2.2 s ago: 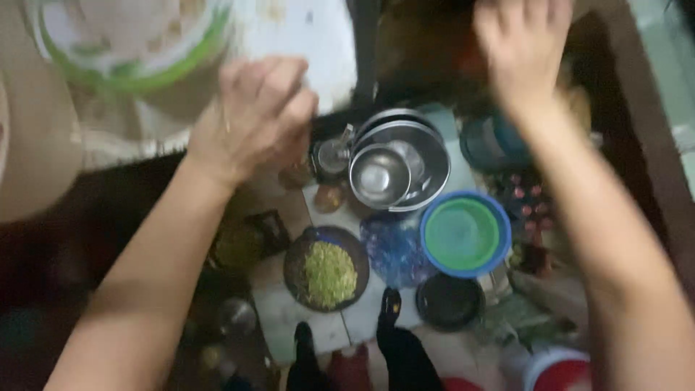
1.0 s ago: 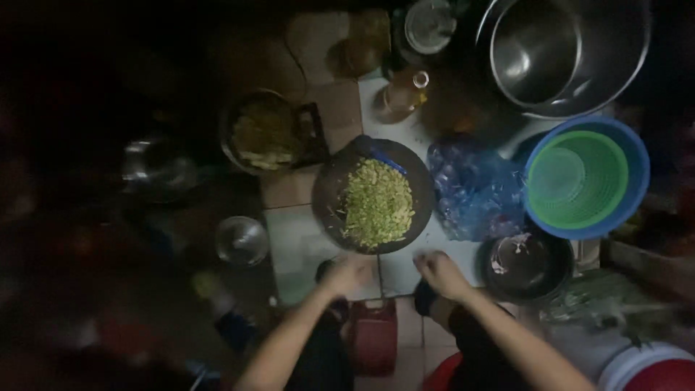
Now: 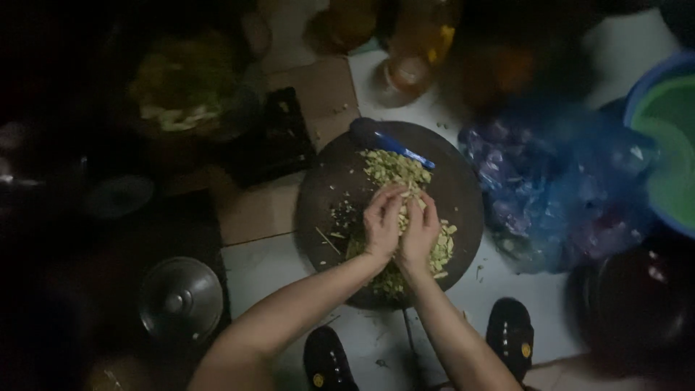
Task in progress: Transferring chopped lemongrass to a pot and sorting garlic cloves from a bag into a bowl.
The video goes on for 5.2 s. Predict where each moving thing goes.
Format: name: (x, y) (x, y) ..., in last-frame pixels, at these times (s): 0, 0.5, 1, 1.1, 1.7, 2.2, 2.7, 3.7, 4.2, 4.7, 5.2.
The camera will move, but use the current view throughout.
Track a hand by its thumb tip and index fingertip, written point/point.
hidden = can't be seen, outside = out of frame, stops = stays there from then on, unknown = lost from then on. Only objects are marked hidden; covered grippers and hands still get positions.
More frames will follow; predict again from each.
round dark cutting board: (389, 214) (389, 214) (389, 214) (389, 214) (389, 214) (389, 214) (399, 225) (406, 235) (394, 231) stops
handful of chopped lemongrass: (403, 214) (396, 209) (392, 274) (394, 271) (400, 235) hidden hidden hidden hidden hidden hidden
steel cooking pot: (190, 81) (190, 81) (190, 81) (190, 81) (190, 81) (190, 81) (190, 81) (190, 81) (181, 92) (130, 161) (186, 155)
steel pot lid with knob: (180, 301) (180, 301) (180, 301) (180, 301) (180, 301) (180, 301) (180, 301) (180, 301) (180, 301) (180, 301) (160, 308)
black portable stove: (269, 139) (269, 139) (269, 139) (269, 139) (269, 139) (269, 139) (269, 139) (269, 139) (263, 158) (210, 235) (252, 224)
left hand: (396, 199)/(402, 192) (394, 191)/(397, 187) (374, 256)/(358, 233) (384, 268)/(371, 249) (382, 214)/(393, 210) outside (326, 212)/(307, 193) (246, 226)/(219, 219) (146, 183)/(169, 189) (70, 290)/(83, 273) (169, 312)/(152, 295)
right hand: (413, 202)/(414, 193) (404, 195)/(404, 187) (415, 267)/(429, 253) (408, 274)/(421, 260) (419, 227)/(409, 217) outside (465, 183)/(472, 162) (489, 252)/(493, 248) unknown

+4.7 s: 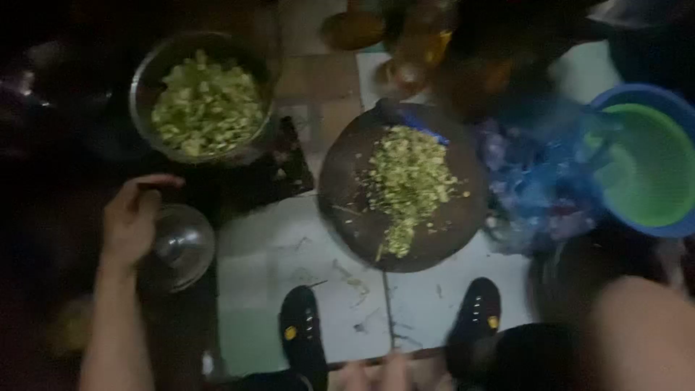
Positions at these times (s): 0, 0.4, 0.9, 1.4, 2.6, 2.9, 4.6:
steel cooking pot: (203, 100) (242, 108) (257, 141) (251, 161) hidden hidden hidden
steel pot lid with knob: (174, 247) (200, 241) (196, 102) (235, 107) hidden hidden hidden
black portable stove: (258, 179) (300, 171) stops
left hand: (157, 192)/(166, 182) (206, 246)/(191, 228) (187, 113)/(177, 77) (220, 125)/(217, 88) unknown

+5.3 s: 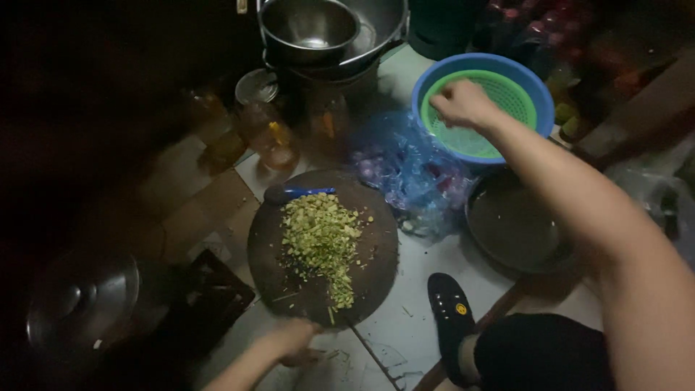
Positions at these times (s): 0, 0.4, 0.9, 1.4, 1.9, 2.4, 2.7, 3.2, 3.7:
large steel basin: hidden hidden hidden (330, 69) (341, 43) (333, 49) (298, 70) (317, 256) (316, 282)
stack of nested steel bowls: (328, 30) (328, 30) (352, 39) (367, 14) (467, 9) (457, 18) (441, 28) (379, 65) hidden
left hand: (315, 353)/(317, 332) (341, 350)/(348, 333) (333, 215)/(332, 207) (308, 103)/(301, 97) (314, 75)/(298, 76) (281, 71)/(283, 73) (243, 106)/(243, 105) (238, 304)/(244, 305) (236, 334)/(245, 330)
right hand: (432, 101)/(438, 110) (375, 74)/(379, 90) (379, 69)/(370, 85) (413, 29)/(402, 33) (515, 25)/(506, 30) (509, 30)/(503, 32) (489, 34)/(480, 36) (421, 61)/(412, 64) (406, 45)/(405, 56)

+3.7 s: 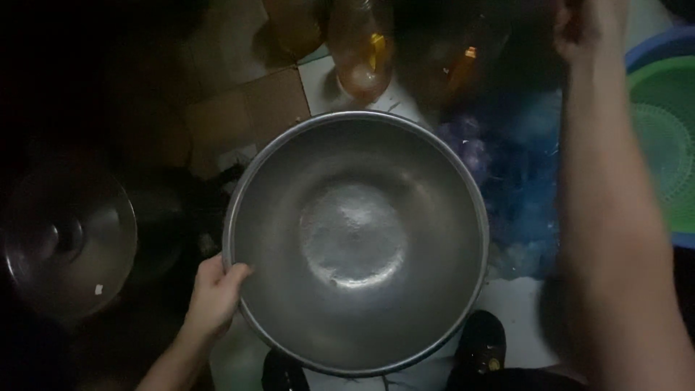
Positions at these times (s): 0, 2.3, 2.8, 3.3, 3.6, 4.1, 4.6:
round dark cutting board: hidden (392, 187) (409, 178) (418, 196) (399, 194) (380, 201) (370, 219)
large steel basin: (355, 242) hidden hidden (298, 305) (287, 312) (256, 332) (255, 330)
right hand: outside (346, 257)/(331, 256) (368, 257)/(365, 252) (395, 263)/(392, 259) (400, 271)/(398, 263) (438, 265)/(419, 250) (464, 136)/(450, 113)

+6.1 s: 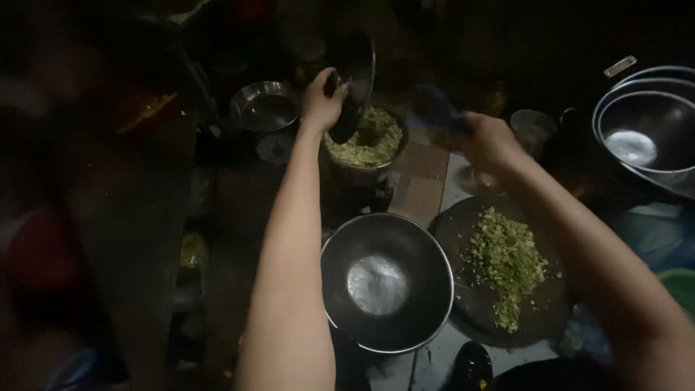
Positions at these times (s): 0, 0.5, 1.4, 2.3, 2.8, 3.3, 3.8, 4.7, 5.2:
steel pot lid with knob: (352, 87) (360, 106) (324, 110) (286, 111) (280, 107) (279, 101) (295, 97) (280, 93) (277, 94)
blue-handled spoon: (443, 114) (399, 148) hidden (358, 142) (364, 158) (364, 99) (370, 110) (336, 125) (363, 97)
left hand: (345, 88)/(335, 70) (350, 108)/(341, 93) (312, 116)/(302, 100) (268, 108)/(281, 105) (258, 105)/(271, 106) (251, 92)/(266, 85) (268, 94)/(281, 91) (263, 102)/(275, 98) (257, 101)/(272, 100)
right hand: (443, 138)/(448, 129) (431, 144)/(433, 147) (400, 133)/(398, 117) (383, 141)/(389, 144) (391, 155)/(395, 154) (391, 113)/(377, 89) (397, 114)/(404, 124) (363, 133)/(364, 126) (386, 111)/(386, 97)

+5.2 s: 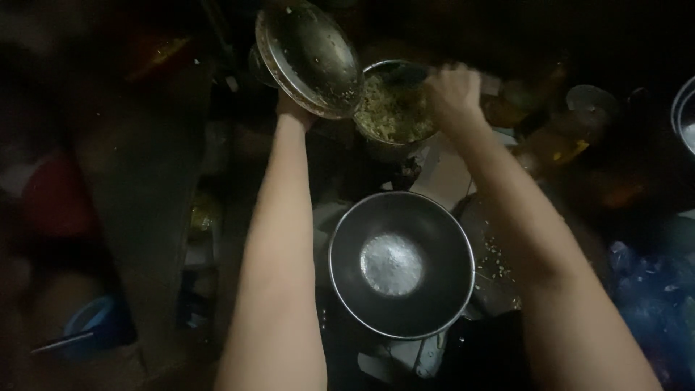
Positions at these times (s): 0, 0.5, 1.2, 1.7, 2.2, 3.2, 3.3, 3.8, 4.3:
steel pot lid with knob: (309, 60) (308, 51) (324, 71) (317, 64) (355, 71) (384, 68) (386, 69) (371, 64) (367, 58)
blue-handled spoon: (410, 74) (394, 105) (391, 103) (423, 112) (438, 105) (383, 122) (403, 92) (419, 117) (391, 131)
left hand: (287, 67)/(303, 67) (287, 64)/(303, 66) (294, 66)/(317, 64) (301, 70)/(305, 67) (337, 68)/(343, 66) (370, 47)/(367, 34) (372, 52)/(367, 40) (354, 54)/(357, 43) (350, 48)/(354, 38)
right hand: (436, 93)/(437, 75) (430, 113)/(441, 125) (418, 123)/(421, 96) (444, 109)/(453, 108) (466, 119)/(473, 131) (417, 127)/(421, 123) (429, 108)/(436, 113) (439, 138)/(453, 136) (421, 133)/(435, 149)

